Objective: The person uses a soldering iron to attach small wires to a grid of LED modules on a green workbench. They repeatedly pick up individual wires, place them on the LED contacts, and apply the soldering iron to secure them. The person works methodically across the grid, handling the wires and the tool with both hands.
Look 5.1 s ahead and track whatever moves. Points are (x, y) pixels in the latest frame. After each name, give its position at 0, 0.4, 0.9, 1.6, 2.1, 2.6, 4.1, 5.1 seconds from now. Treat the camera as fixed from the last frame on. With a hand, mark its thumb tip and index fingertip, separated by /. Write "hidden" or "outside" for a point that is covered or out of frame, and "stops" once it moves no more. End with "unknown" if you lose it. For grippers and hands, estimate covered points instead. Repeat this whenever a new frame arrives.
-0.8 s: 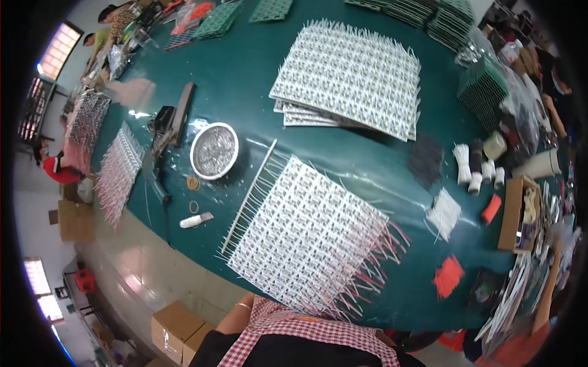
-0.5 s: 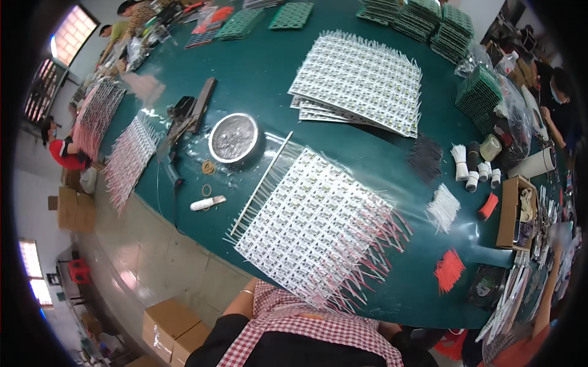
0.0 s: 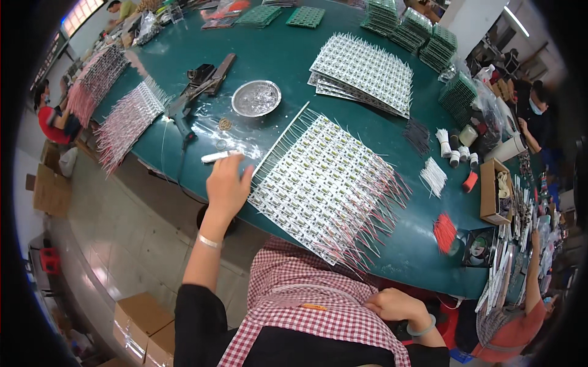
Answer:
long thin white stick: (279, 139) (239, 144) (261, 269) (264, 263) (275, 248) (297, 216) (313, 202) (319, 199)
left hand: (245, 169)/(240, 161) (216, 182)/(215, 172) (238, 303)/(241, 301) (240, 297)/(241, 297) (252, 280)/(252, 276) (273, 249)/(272, 247) (281, 242)/(281, 238) (289, 239)/(290, 231)
right hand: (367, 307)/(368, 306) (324, 229)/(319, 217) (320, 224)/(317, 209) (319, 224)/(317, 207) (325, 224)/(320, 204) (328, 226)/(322, 203) (354, 208)/(345, 186) (351, 177)/(341, 166)

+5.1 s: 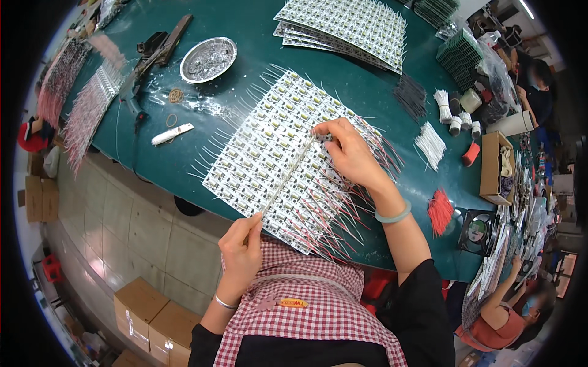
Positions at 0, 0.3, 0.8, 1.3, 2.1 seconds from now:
left hand: (257, 223)/(258, 214) (257, 228)/(262, 215) (262, 235)/(269, 219) (259, 236)/(277, 201) (265, 236)/(277, 198)
right hand: (329, 144)/(316, 131) (334, 145)/(321, 136) (316, 147)/(324, 140) (317, 154)/(324, 144) (315, 169)/(318, 144)

